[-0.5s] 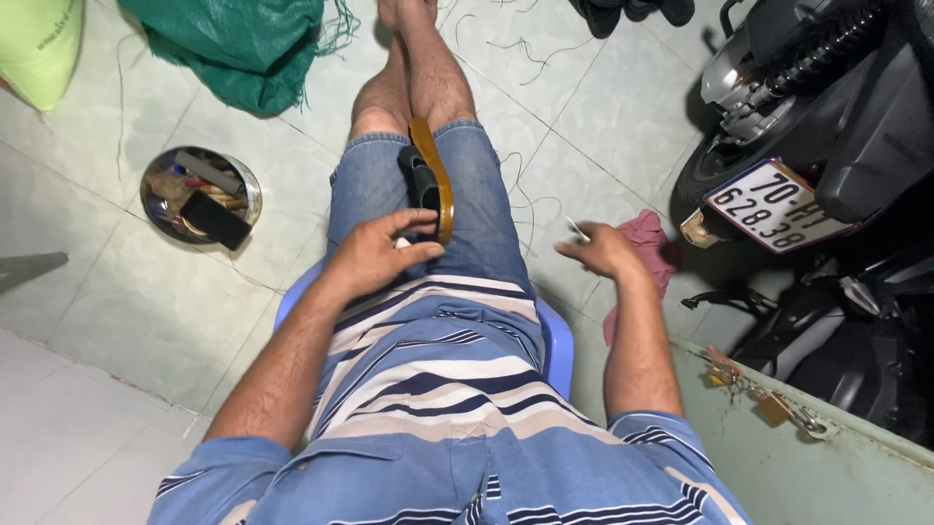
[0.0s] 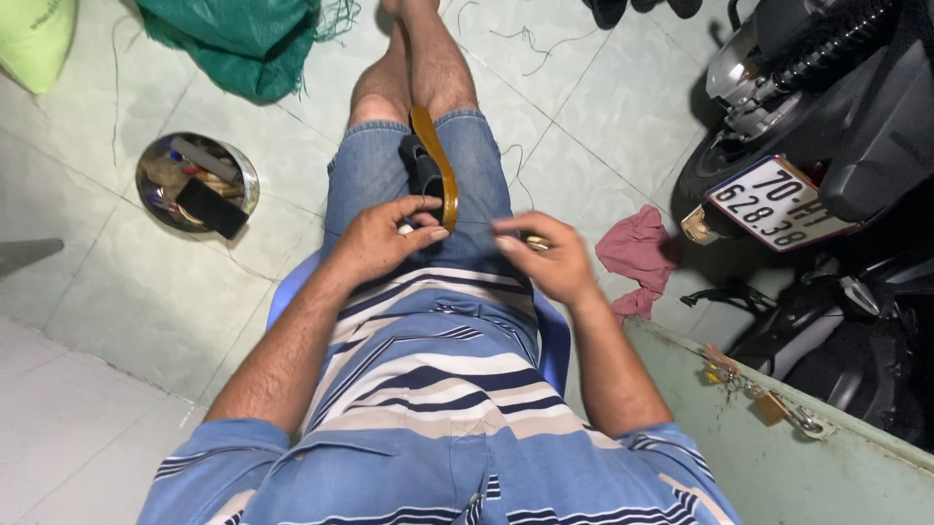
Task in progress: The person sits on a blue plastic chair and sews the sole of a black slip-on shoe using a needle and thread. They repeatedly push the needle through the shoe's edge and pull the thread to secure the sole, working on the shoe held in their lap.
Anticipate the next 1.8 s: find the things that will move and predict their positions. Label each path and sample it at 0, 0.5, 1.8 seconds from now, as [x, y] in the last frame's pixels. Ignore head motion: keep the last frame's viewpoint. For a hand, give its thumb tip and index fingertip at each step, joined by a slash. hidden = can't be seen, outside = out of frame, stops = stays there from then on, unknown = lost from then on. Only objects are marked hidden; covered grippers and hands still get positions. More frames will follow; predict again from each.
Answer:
sewing awl needle: [537, 242] [481, 235] [496, 241]
thin dark sewing thread: [474, 223] [449, 234] [454, 239]
left hand: [440, 236]/[441, 205] [436, 233]/[436, 204] [446, 245]/[456, 222]
right hand: [499, 247]/[500, 234] [456, 244]/[458, 234] [467, 246]/[465, 239]

